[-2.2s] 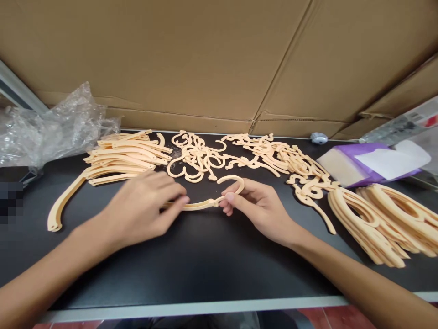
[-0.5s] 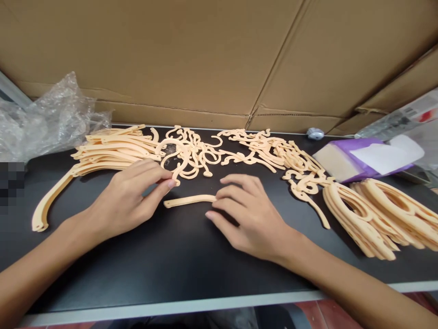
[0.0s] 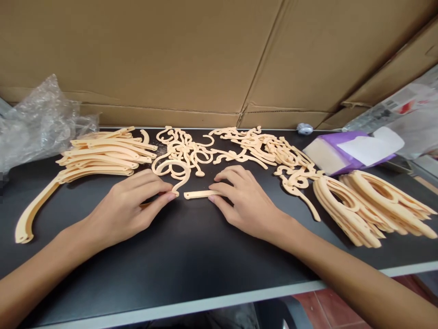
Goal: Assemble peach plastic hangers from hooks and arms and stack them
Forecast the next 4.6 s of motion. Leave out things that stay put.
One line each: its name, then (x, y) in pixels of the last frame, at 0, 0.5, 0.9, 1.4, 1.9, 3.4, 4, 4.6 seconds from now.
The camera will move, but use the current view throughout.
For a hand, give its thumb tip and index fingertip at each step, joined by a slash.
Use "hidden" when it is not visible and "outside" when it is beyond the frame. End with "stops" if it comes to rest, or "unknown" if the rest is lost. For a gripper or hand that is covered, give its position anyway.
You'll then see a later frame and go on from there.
peach plastic hanger with hook: (174, 189) (174, 189) (172, 187) (179, 195) (186, 199) (188, 221) (188, 219) (188, 213)
curved peach hanger arm: (212, 194) (215, 185) (214, 192) (218, 180) (224, 172) (229, 200) (234, 200) (235, 199)
left hand: (169, 195)/(173, 195) (169, 195)/(174, 194) (167, 191)/(173, 190) (171, 202)/(179, 198) (181, 206)/(186, 202) (182, 220)/(188, 226) (179, 218)/(184, 225) (179, 215)/(183, 218)
right hand: (212, 194)/(209, 193) (220, 185)/(216, 194) (216, 188)/(213, 201) (218, 183)/(210, 181) (220, 173)/(218, 179) (210, 206)/(211, 208) (210, 207)/(212, 205) (205, 206)/(215, 204)

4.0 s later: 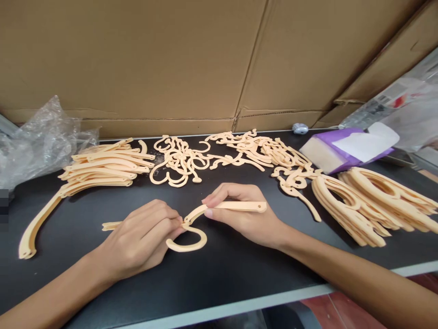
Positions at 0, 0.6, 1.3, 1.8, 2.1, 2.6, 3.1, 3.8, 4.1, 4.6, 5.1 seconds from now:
peach plastic hanger with hook: (185, 227) (186, 221) (191, 224) (192, 221) (188, 222) (156, 180) (165, 183) (184, 170) (181, 177) (186, 181) (187, 186)
curved peach hanger arm: (224, 206) (226, 205) (228, 201) (229, 201) (226, 198) (196, 189) (200, 195) (215, 182) (210, 192) (213, 199) (213, 201)
right hand: (206, 214)/(208, 211) (201, 213)/(211, 210) (203, 208)/(216, 206) (206, 206)/(217, 206) (201, 208)/(216, 203) (218, 183)/(225, 182) (208, 199)/(206, 201) (220, 184)/(216, 184) (217, 192)/(213, 198) (219, 199)/(220, 207) (223, 199)/(225, 204)

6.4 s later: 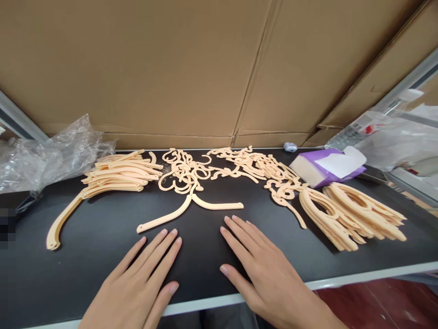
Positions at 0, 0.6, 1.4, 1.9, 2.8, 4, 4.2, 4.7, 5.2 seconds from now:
peach plastic hanger with hook: (191, 194) (191, 194) (191, 194) (191, 194) (191, 194) (191, 194) (191, 194) (172, 206) (157, 206)
curved peach hanger arm: (218, 206) (218, 206) (218, 206) (218, 206) (218, 206) (218, 206) (233, 205) (223, 212) (211, 210)
wavy peach hanger end piece: hidden hidden hidden hidden hidden (222, 172) (222, 173) (228, 171) (222, 184)
left hand: (173, 286)/(183, 245) (186, 326)/(184, 250) (176, 284)/(185, 247) (175, 281)/(186, 246) (175, 275)/(186, 244) (209, 234)/(214, 222) (229, 208)/(229, 202) (210, 213)/(214, 216) (203, 210)/(205, 214)
right hand: (226, 264)/(220, 231) (225, 263)/(219, 230) (226, 265)/(219, 231) (226, 264)/(220, 231) (226, 264)/(220, 231) (230, 175)/(227, 176) (229, 175)/(225, 178) (237, 170)/(235, 173) (232, 178)/(232, 180)

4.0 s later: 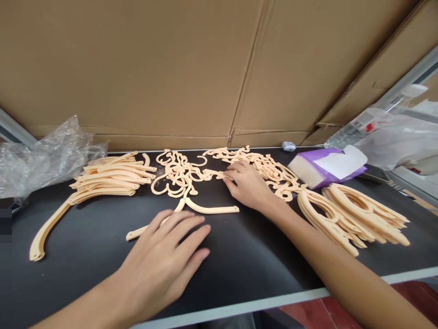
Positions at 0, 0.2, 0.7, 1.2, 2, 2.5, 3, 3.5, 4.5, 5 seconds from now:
peach plastic hanger with hook: (185, 196) (185, 198) (165, 211) (149, 211) (153, 205) stops
curved peach hanger arm: (211, 210) (227, 209) (218, 216) (205, 215) (206, 212) stops
wavy peach hanger end piece: (218, 174) (218, 175) (223, 173) (217, 187) (211, 202) (216, 210) (216, 211) (221, 213) (219, 213) (217, 210)
left hand: (200, 243)/(207, 228) (223, 213)/(224, 206) (204, 218)/(209, 220) (196, 215)/(198, 219) (199, 211)/(199, 217) (200, 210)/(199, 216) (199, 212)/(201, 219) stops
right hand: (225, 177)/(223, 178) (225, 177)/(221, 179) (232, 172)/(230, 175) (227, 181)/(227, 183) (220, 199)/(221, 211) (220, 209)/(224, 217) (218, 210)/(222, 220) (221, 211)/(227, 220) (223, 208)/(228, 220) (227, 209)/(228, 218)

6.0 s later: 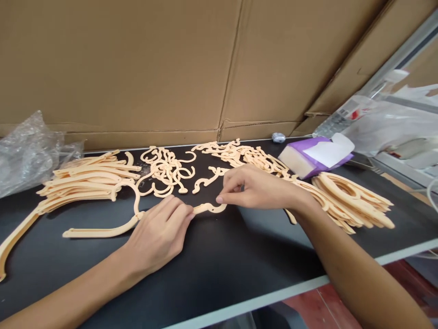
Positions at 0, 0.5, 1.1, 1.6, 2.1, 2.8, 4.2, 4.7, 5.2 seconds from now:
peach plastic hanger with hook: (138, 215) (148, 215) (143, 227) (128, 242) (128, 242) (143, 232) (193, 178) (214, 175) (209, 178)
curved peach hanger arm: (196, 210) (203, 220) (204, 220) (202, 224) (202, 224) (176, 234) (224, 185) (234, 164) (230, 166)
wavy peach hanger end piece: (222, 206) (234, 212) (224, 211) (234, 210) (245, 207) (235, 208) (255, 180) (245, 150) (241, 154)
wavy peach hanger end piece: (215, 174) (215, 175) (209, 185) (198, 189) (180, 188) (84, 169) (159, 210) (163, 212) (165, 217)
left hand: (190, 213)/(192, 217) (194, 221)/(198, 223) (199, 224)/(198, 226) (195, 212)/(193, 209) (178, 190)/(182, 204) (79, 172)/(105, 166) (160, 212)/(162, 223) (157, 216)/(159, 220) (159, 219)/(164, 222)
right hand: (219, 202)/(228, 210) (218, 184)/(220, 191) (211, 184)/(211, 187) (204, 191)/(204, 197) (193, 208)/(181, 194) (182, 229)/(178, 225) (173, 204)/(175, 200) (186, 189)/(195, 190) (190, 191)/(197, 190)

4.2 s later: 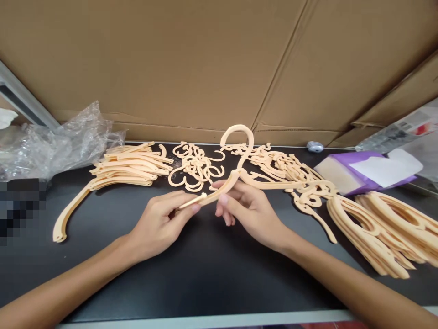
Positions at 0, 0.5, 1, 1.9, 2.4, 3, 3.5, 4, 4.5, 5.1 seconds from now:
peach plastic hanger with hook: (237, 174) (261, 174) (253, 176) (245, 185) (249, 182) (249, 183) (247, 180) (245, 180) (251, 177) (258, 177)
curved peach hanger arm: (268, 186) (280, 165) (272, 167) (267, 183) (267, 174) (268, 177) (266, 170) (273, 176) (277, 175) (288, 172)
wavy peach hanger end piece: (309, 185) (295, 153) (288, 157) (287, 174) (287, 158) (288, 159) (289, 160) (304, 167) (304, 168) (325, 161)
wavy peach hanger end piece: (194, 201) (195, 203) (196, 209) (195, 214) (196, 217) (194, 217) (198, 215) (201, 210) stops
left hand: (197, 203)/(196, 214) (191, 206)/(191, 210) (192, 209)/(194, 213) (193, 214)/(200, 214) (194, 216)/(204, 214) (192, 216)/(204, 217) (193, 214)/(202, 214) (192, 211)/(199, 211) (193, 213)/(201, 214) (196, 212)/(206, 211)
right hand: (214, 197)/(211, 193) (226, 185)/(230, 187) (228, 187)/(231, 187) (222, 193)/(225, 197) (222, 191)/(225, 195) (222, 192)/(226, 196) (224, 191)/(228, 194) (228, 191)/(231, 192) (231, 189)/(234, 189) (232, 189)/(234, 190)

